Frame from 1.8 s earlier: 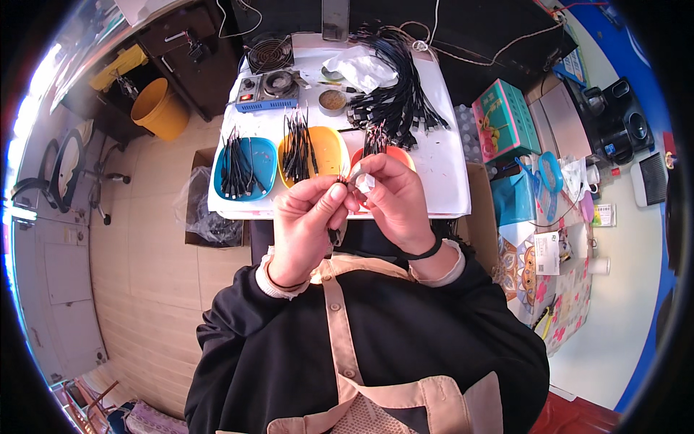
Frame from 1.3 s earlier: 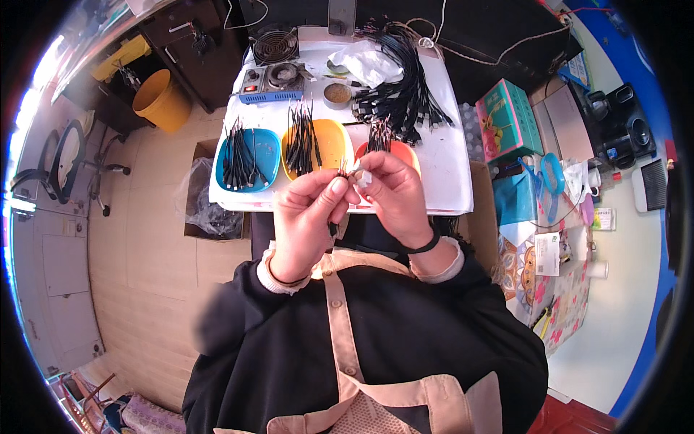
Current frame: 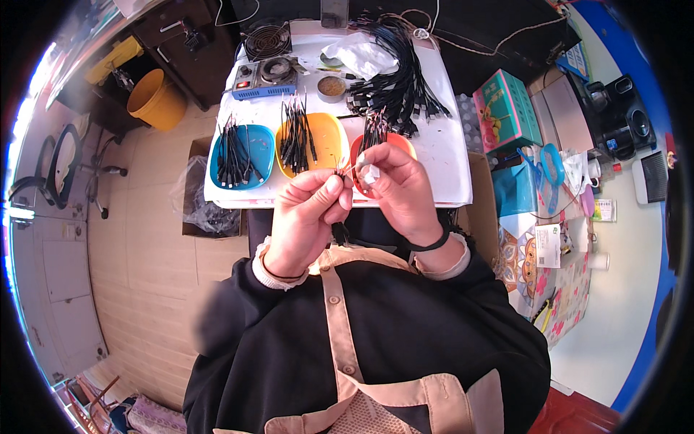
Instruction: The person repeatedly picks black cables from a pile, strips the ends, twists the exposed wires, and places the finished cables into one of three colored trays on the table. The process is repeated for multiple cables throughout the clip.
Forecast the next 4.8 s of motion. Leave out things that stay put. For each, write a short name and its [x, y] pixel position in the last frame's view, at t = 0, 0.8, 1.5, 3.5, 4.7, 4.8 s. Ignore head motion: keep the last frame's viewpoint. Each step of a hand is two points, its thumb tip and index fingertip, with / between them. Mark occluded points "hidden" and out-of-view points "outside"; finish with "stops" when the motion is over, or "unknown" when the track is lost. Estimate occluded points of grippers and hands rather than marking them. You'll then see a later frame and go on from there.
bunch of black cables with stripped ends: [340, 225] [340, 228] [341, 183] [338, 195] [351, 218] [349, 219]
yellow-handled wire stripper: [544, 310] [544, 310] hidden [373, 230] [437, 158] [436, 155]
left hand: [332, 178]/[346, 179] [341, 182]/[354, 186] [335, 179]/[349, 179] [331, 196]/[339, 190] [346, 197]/[353, 192] [348, 196]/[355, 191]
right hand: [366, 176]/[363, 163] [375, 174]/[374, 162] [559, 286]/[568, 292] [380, 274]/[371, 250] [436, 172]/[453, 154] [424, 171]/[435, 141]

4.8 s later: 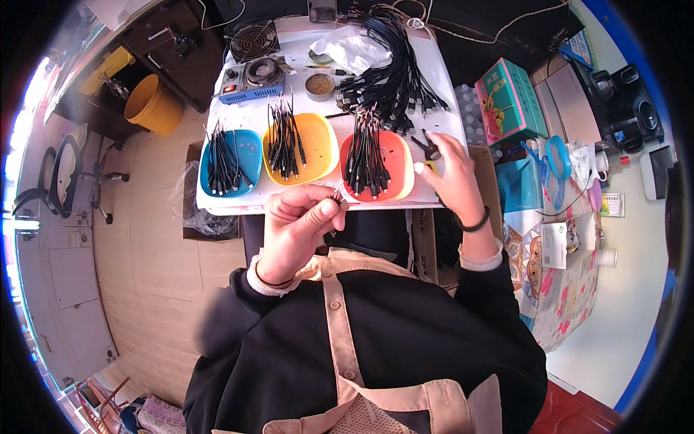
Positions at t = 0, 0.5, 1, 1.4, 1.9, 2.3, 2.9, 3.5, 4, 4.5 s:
bunch of black cables with stripped ends: [332, 230] [338, 193] [333, 197] [330, 203] [339, 205] [339, 204] [328, 252] [320, 238] [303, 255] [303, 271]
left hand: [330, 206]/[338, 200] [332, 199]/[342, 194] [328, 202]/[337, 195] [327, 205]/[338, 201] [335, 209]/[342, 202] [335, 206]/[345, 202] [336, 211]/[349, 214] [337, 198]/[347, 200] [331, 216]/[341, 226] [336, 228]/[346, 238]
right hand: [419, 170]/[430, 137] [363, 184]/[356, 164] [361, 197]/[352, 181] [360, 208]/[349, 192] [355, 202]/[352, 190] [351, 208]/[352, 199] [359, 204]/[352, 193] [363, 193]/[355, 169] [391, 176]/[384, 167] [366, 225]/[360, 215]

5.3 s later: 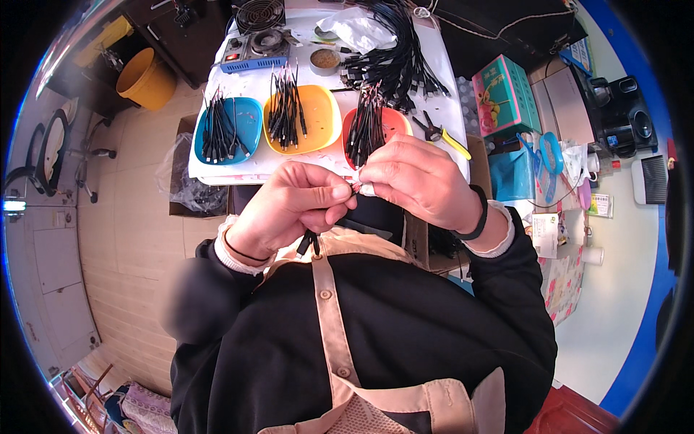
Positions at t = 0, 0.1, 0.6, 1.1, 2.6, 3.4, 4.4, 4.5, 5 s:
bunch of black cables with stripped ends: [310, 238] [310, 237] [350, 177] [343, 174] [340, 181] [345, 189] [355, 200] [356, 197] [363, 203]
left hand: [341, 187]/[351, 200] [342, 187]/[352, 201] [346, 182]/[348, 185] [338, 181]/[340, 176] [332, 185]/[334, 179] [339, 194]/[341, 186] [348, 199]/[348, 194] [349, 199]/[348, 195] [353, 207]/[358, 198]
right hand: [374, 191]/[368, 174] [375, 190]/[369, 176] [378, 191]/[367, 179] [370, 164]/[364, 163] [373, 180]/[373, 169] [366, 183]/[366, 174] [402, 162]/[398, 144] [399, 184]/[394, 159] [382, 202]/[383, 186]

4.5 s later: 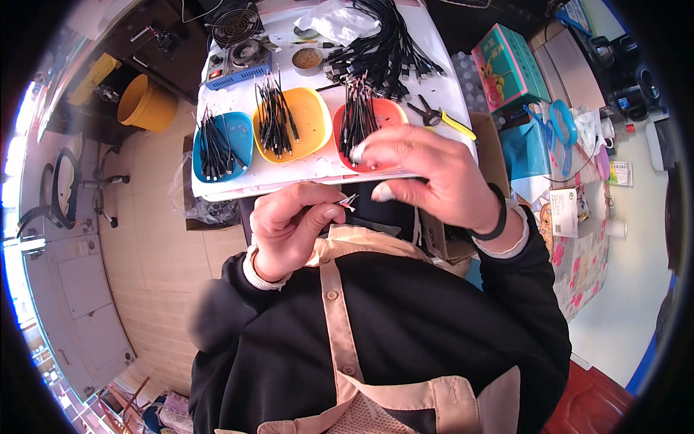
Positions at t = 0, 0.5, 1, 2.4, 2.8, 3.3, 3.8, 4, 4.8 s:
bunch of black cables with stripped ends: [343, 203] [350, 208] [343, 202] [336, 232] [353, 156] [274, 128] [262, 173] [263, 175] [239, 182]
left hand: [335, 206]/[334, 202] [341, 214]/[345, 204] [334, 204]/[342, 197] [346, 189]/[361, 185] [346, 162]/[355, 151] [299, 66]/[298, 63] [307, 67]/[309, 63] [309, 69]/[311, 65] [232, 59]/[232, 58]
right hand: [385, 184]/[373, 160] [370, 205]/[367, 189] [365, 205]/[362, 185] [367, 194]/[371, 179] [366, 157]/[366, 144] [377, 100]/[372, 91] [375, 109]/[370, 106] [370, 116]/[364, 109] [354, 136]/[349, 130]

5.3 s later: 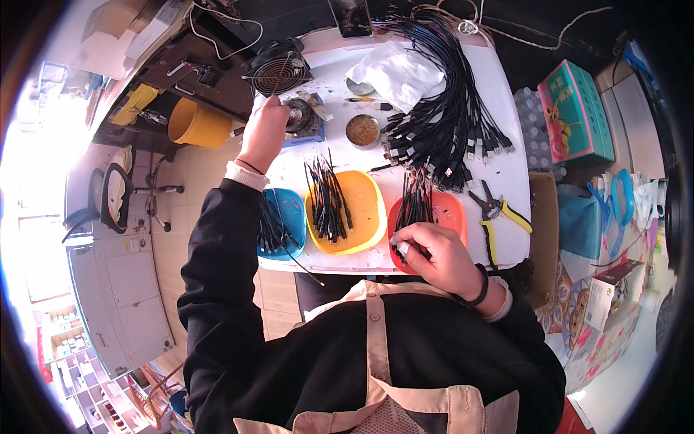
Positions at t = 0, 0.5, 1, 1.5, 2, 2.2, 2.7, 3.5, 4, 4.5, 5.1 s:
bunch of black cables with stripped ends: [293, 258] [299, 266] [610, 363] hidden hidden hidden hidden hidden hidden hidden hidden
short black cable: hidden hidden hidden hidden [268, 220] [278, 256] [292, 271] [340, 302] [340, 322] [350, 332] [364, 277]
short black cable: hidden hidden hidden hidden hidden hidden [337, 173] [346, 295] [343, 320] [352, 332] [366, 277]
left hand: [283, 117]/[282, 117] [293, 195]/[301, 190] [294, 248]/[297, 218] [268, 224]/[266, 219] [264, 203]/[267, 201] [267, 219]/[274, 214] [285, 245]/[289, 237] [339, 290]/[343, 281] [342, 302]/[343, 295] [347, 315]/[351, 314] [362, 274]/[366, 268]
right hand: [406, 247]/[400, 239] [365, 267]/[356, 232] [611, 357]/[599, 350] [534, 204]/[533, 209] [394, 195]/[393, 189] [340, 161]/[351, 161] [337, 166]/[340, 160] [359, 290]/[359, 279] [362, 305]/[360, 291] [364, 324]/[355, 305] [398, 256]/[393, 245]

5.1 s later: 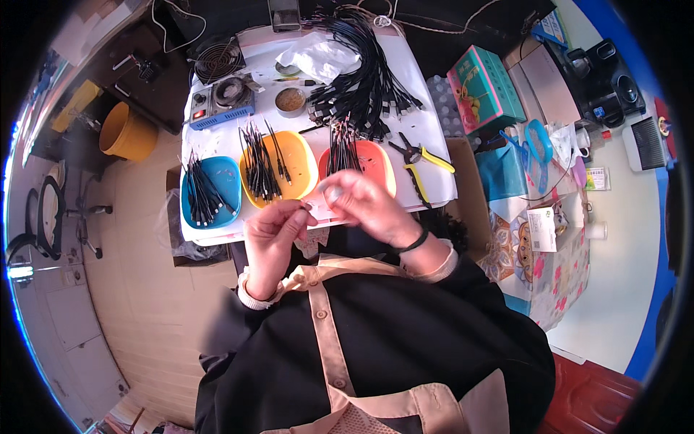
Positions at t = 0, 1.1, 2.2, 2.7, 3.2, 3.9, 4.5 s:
short black cable: [305, 217] [315, 216] [334, 220] [318, 184] [329, 196] [280, 247] [275, 243]
short black cable: [307, 217] [316, 216] [336, 220] [319, 184] [330, 196] [282, 247] [278, 243]
short black cable: hidden [349, 201] [343, 206] [320, 184] [331, 199] [285, 246] [280, 245]
long black USB cable: hidden hidden hidden hidden hidden [289, 271] [289, 237]
left hand: [302, 213]/[306, 207] [313, 185]/[319, 176] [339, 204]/[350, 201] [317, 182]/[325, 187] [329, 159]/[343, 164] [278, 240]/[294, 243] [265, 230]/[283, 228]
right hand: [335, 191]/[328, 186] [348, 180]/[348, 179] [354, 188]/[344, 184] [400, 84]/[406, 85] [391, 132]/[395, 138] [319, 213]/[310, 208] [311, 223]/[303, 214]

